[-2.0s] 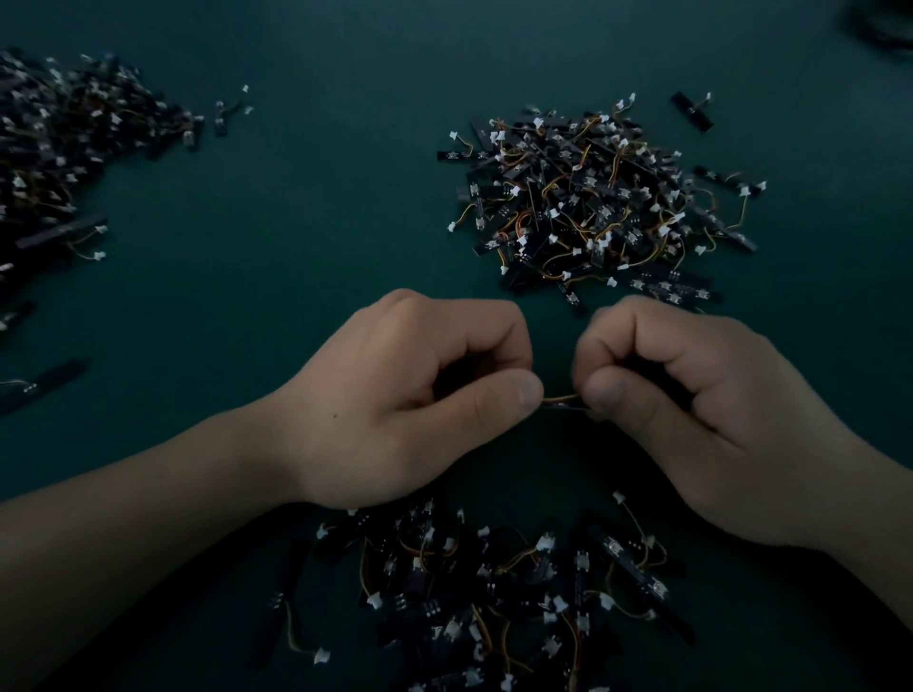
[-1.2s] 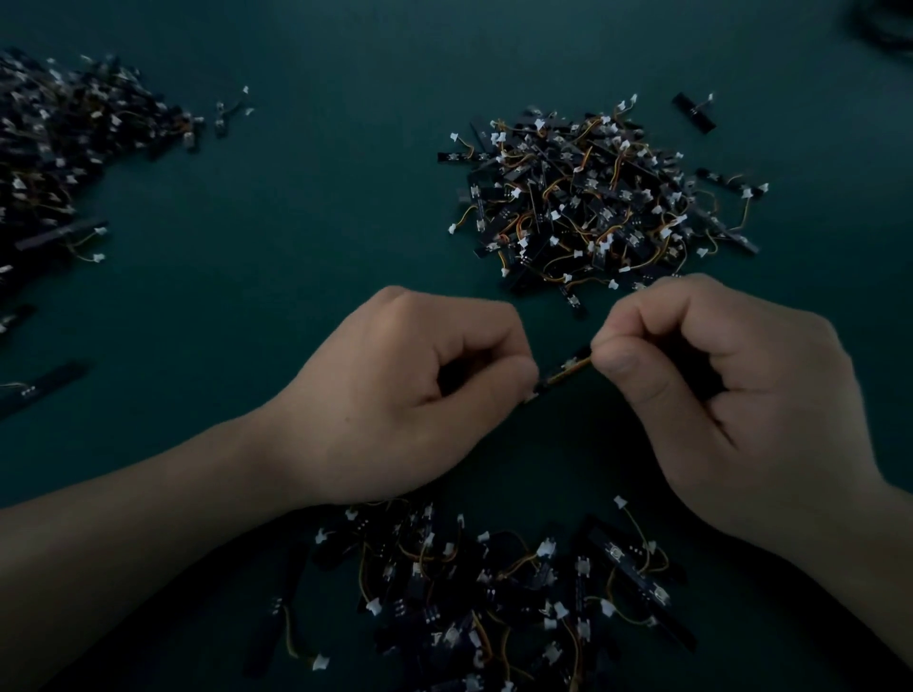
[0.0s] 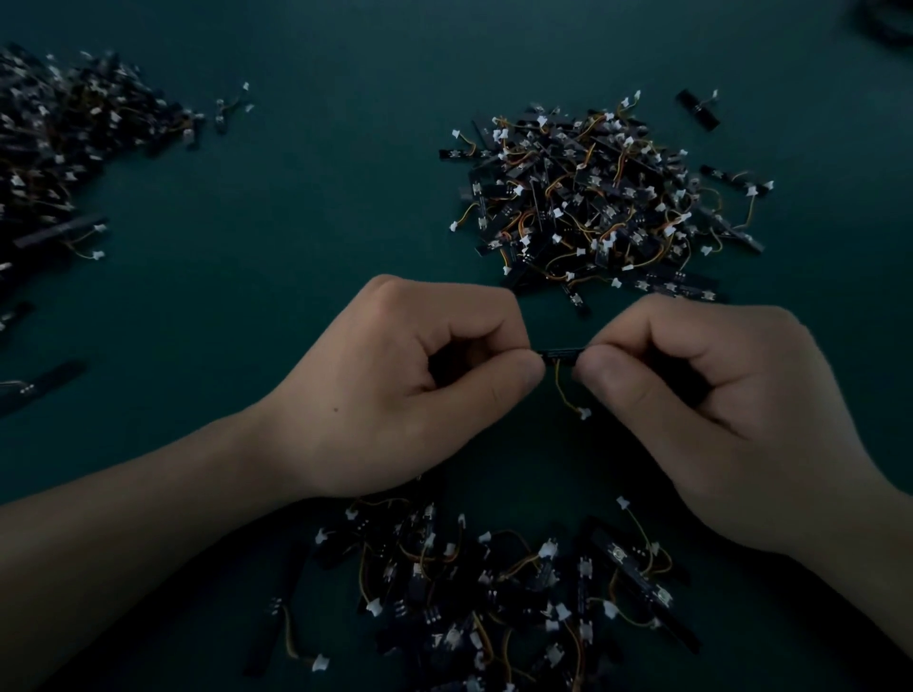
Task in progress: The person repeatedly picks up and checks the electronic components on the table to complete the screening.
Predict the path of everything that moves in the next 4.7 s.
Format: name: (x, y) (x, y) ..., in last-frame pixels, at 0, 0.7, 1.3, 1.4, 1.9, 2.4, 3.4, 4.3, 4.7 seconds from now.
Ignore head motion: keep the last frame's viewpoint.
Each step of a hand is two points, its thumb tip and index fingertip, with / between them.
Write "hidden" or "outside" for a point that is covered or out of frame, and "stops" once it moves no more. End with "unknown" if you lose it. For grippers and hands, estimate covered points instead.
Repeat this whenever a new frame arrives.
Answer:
black circuit strip with orange wire: (559, 354) (557, 378) hidden hidden hidden hidden hidden hidden hidden
black circuit strip with orange wire: hidden hidden hidden hidden (551, 423) (568, 359) (562, 399) (635, 275) hidden
black circuit strip with orange wire: hidden hidden hidden hidden (527, 527) (527, 527) (527, 527) (527, 527) (545, 490)
left hand: (532, 357)/(495, 395) (533, 364)/(501, 395) (551, 510)/(529, 488) (528, 501)/(514, 493) (550, 372)/(540, 376) (546, 358)/(533, 389) (544, 394)/(506, 428) (476, 423)/(500, 393) (520, 479)/(527, 481)
right hand: (576, 350)/(588, 391) (572, 376)/(609, 435) (663, 283)/(647, 206) (631, 308)/(592, 274) (531, 444)/(541, 442) (600, 343)/(597, 401) (584, 384)/(583, 401) (655, 295)/(660, 368) (651, 295)/(675, 412)

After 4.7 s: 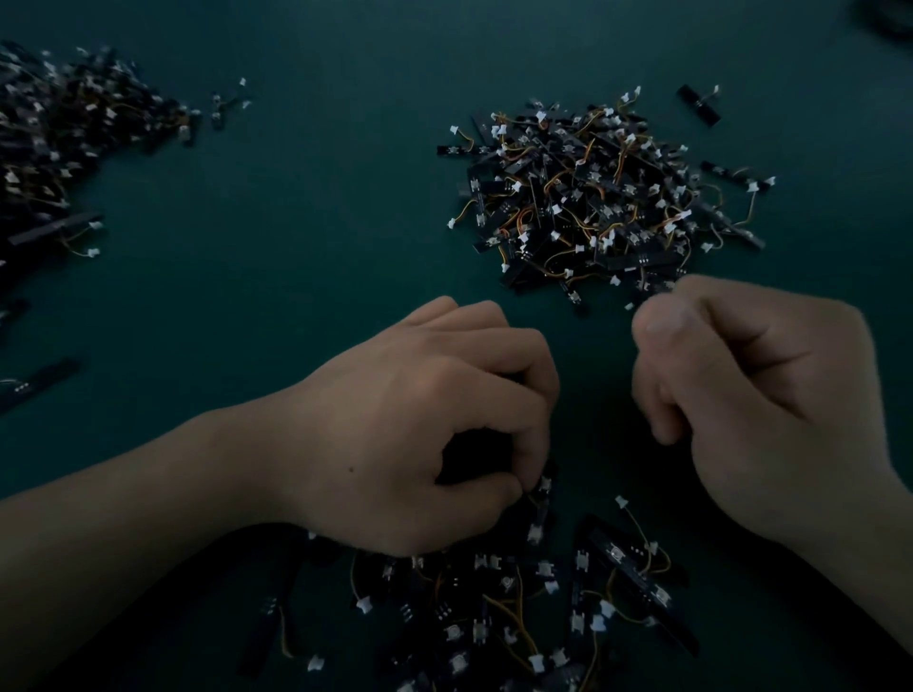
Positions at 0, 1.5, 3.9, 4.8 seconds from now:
black circuit strip with orange wire: (542, 489) (552, 392) hidden hidden
left hand: (517, 478)/(525, 480) (529, 367)/(469, 418) (551, 363)/(550, 356) (522, 373)/(499, 399)
right hand: (650, 292)/(674, 411) (566, 385)/(606, 420) (534, 367)/(516, 420) (561, 377)/(575, 405)

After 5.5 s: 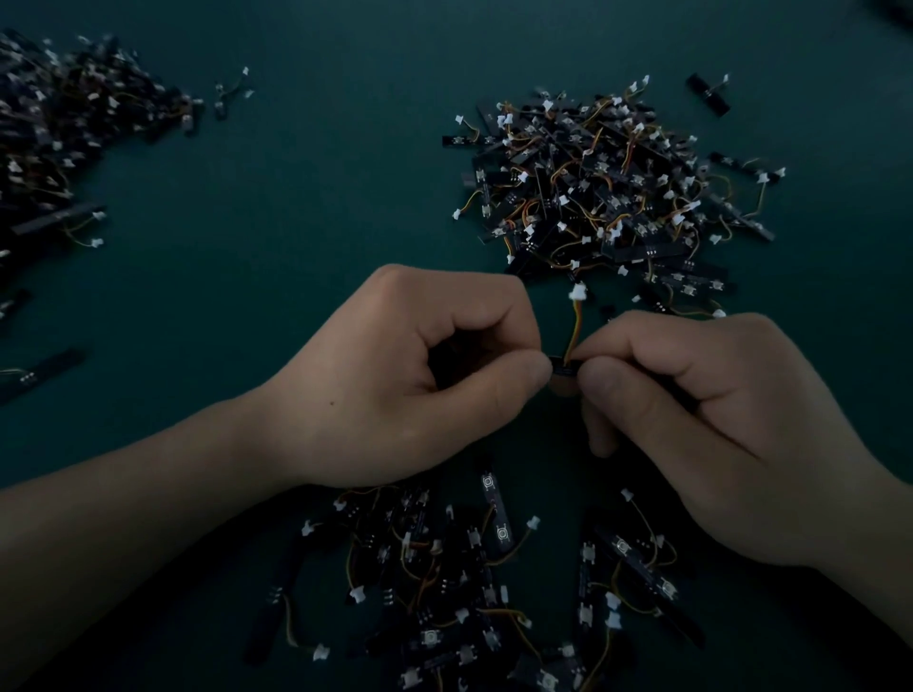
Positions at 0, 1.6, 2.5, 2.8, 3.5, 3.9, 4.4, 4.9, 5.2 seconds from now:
black circuit strip with orange wire: hidden (561, 357) hidden hidden hidden (560, 376) hidden hidden hidden
black circuit strip with orange wire: hidden (573, 412) (554, 497) (554, 497) (554, 497) (554, 497) (554, 497) (556, 502) (578, 372)
left hand: (537, 350)/(503, 386) (516, 359)/(509, 358) unknown
right hand: (585, 358)/(570, 409) (667, 276)/(622, 322) unknown

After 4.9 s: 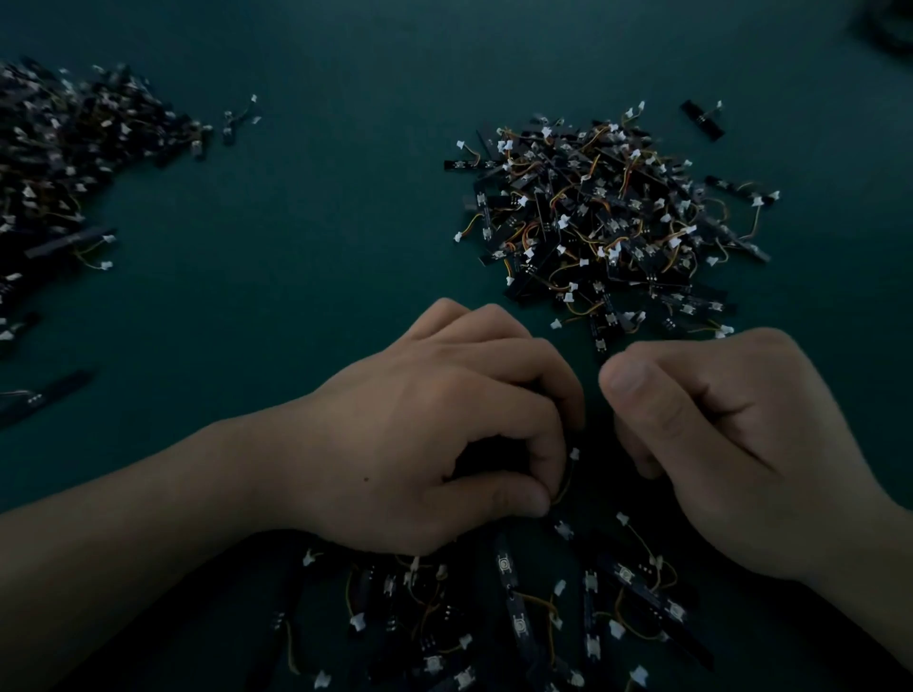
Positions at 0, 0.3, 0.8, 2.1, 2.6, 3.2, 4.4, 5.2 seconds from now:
black circuit strip with orange wire: (558, 519) (579, 388) (557, 367) (559, 390) hidden hidden hidden hidden
left hand: (547, 492)/(544, 487) (552, 374)/(539, 379) (533, 362)/(514, 383) (543, 394)/(540, 407) (479, 393)/(506, 407) (498, 402)/(521, 420) (542, 442)/(508, 468) (559, 473)/(510, 472)
right hand: (561, 244)/(630, 393) (615, 371)/(611, 451) (584, 367)/(607, 430) (583, 409)/(668, 475) outside/(668, 573) (541, 548)/(522, 516) (555, 446)/(556, 466) (579, 432)/(606, 458)

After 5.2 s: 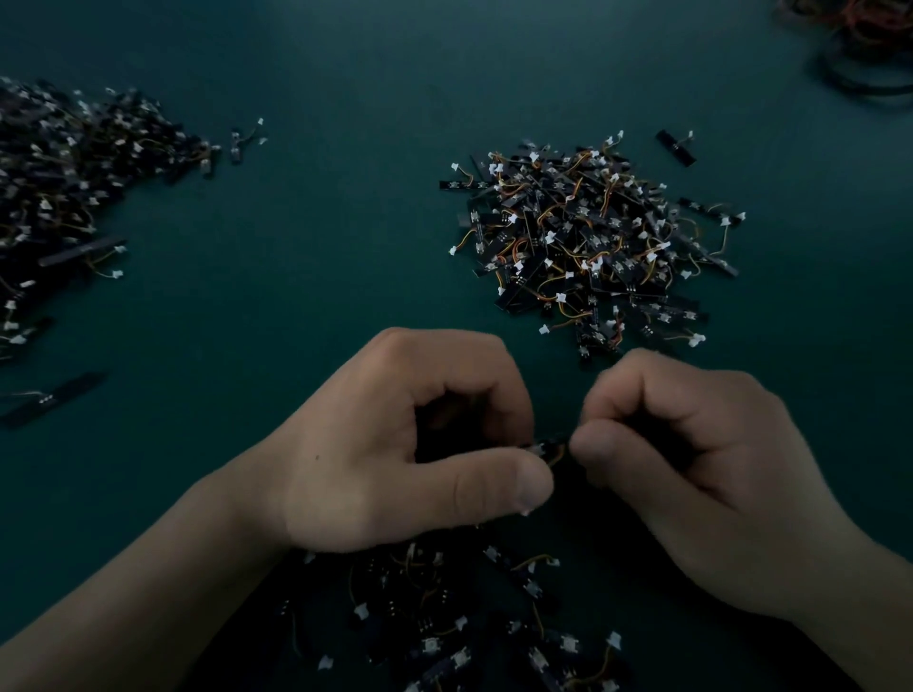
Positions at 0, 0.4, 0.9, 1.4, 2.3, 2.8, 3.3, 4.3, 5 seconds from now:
black circuit strip with orange wire: (551, 448) (549, 421) (540, 423) (540, 427) hidden hidden hidden hidden hidden
black circuit strip with orange wire: hidden hidden hidden hidden hidden (519, 471) (553, 392) (544, 421) (546, 439)
left hand: (547, 456)/(503, 461) (523, 392)/(512, 440) (515, 406)/(494, 448) (507, 411)/(493, 451) (481, 507)/(541, 485) (514, 411)/(529, 418) (518, 360)/(521, 330) (530, 410)/(477, 439) (529, 417)/(486, 441)
right hand: (565, 418)/(590, 446) (563, 412)/(585, 455) (562, 419)/(586, 458) (560, 423)/(577, 459) (595, 384)/(569, 454) (545, 437)/(551, 453) (581, 384)/(566, 426) (563, 406)/(571, 464) (555, 437)/(650, 501)

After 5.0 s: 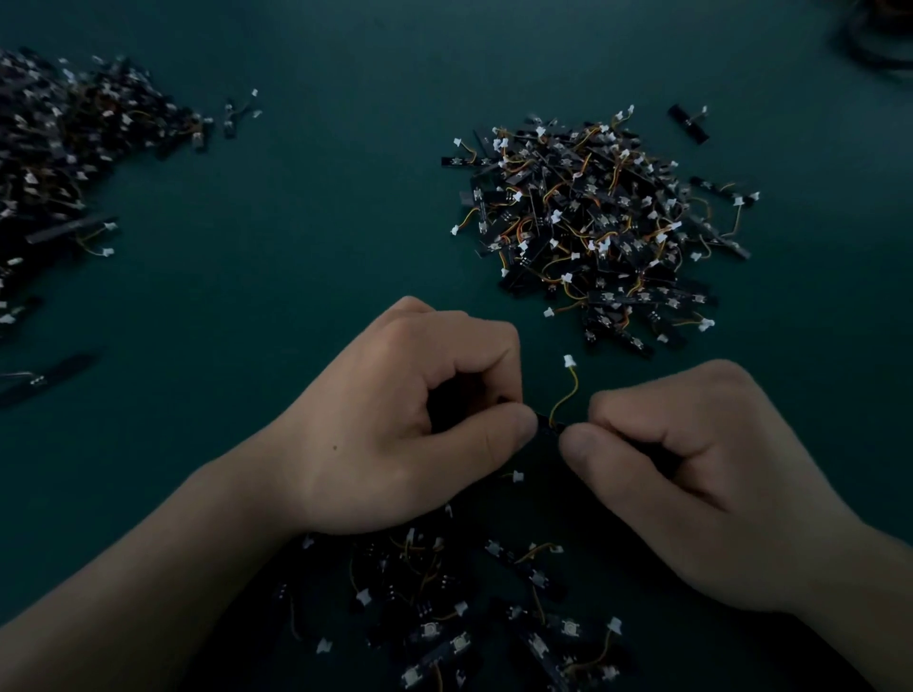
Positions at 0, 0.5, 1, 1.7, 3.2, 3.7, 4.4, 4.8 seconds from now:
black circuit strip with orange wire: hidden hidden (509, 485) (568, 385) hidden hidden hidden hidden
black circuit strip with orange wire: hidden hidden hidden (511, 529) (511, 529) (551, 442) (560, 389) (554, 400)
black circuit strip with orange wire: hidden hidden (549, 629) (549, 629) (549, 629) (554, 541) stops
left hand: (532, 402)/(487, 426) (518, 365)/(433, 422) (524, 385)/(515, 425) (532, 361)/(527, 391) (511, 342)/(489, 353) (549, 415)/(516, 441) (530, 359)/(507, 404) (528, 379)/(491, 419)
right hand: (559, 423)/(655, 489) (544, 442)/(556, 459) (510, 502)/(541, 477) (599, 358)/(585, 439) (613, 361)/(569, 388) (541, 444)/(567, 447) (578, 393)/(593, 435) (574, 398)/(592, 444)

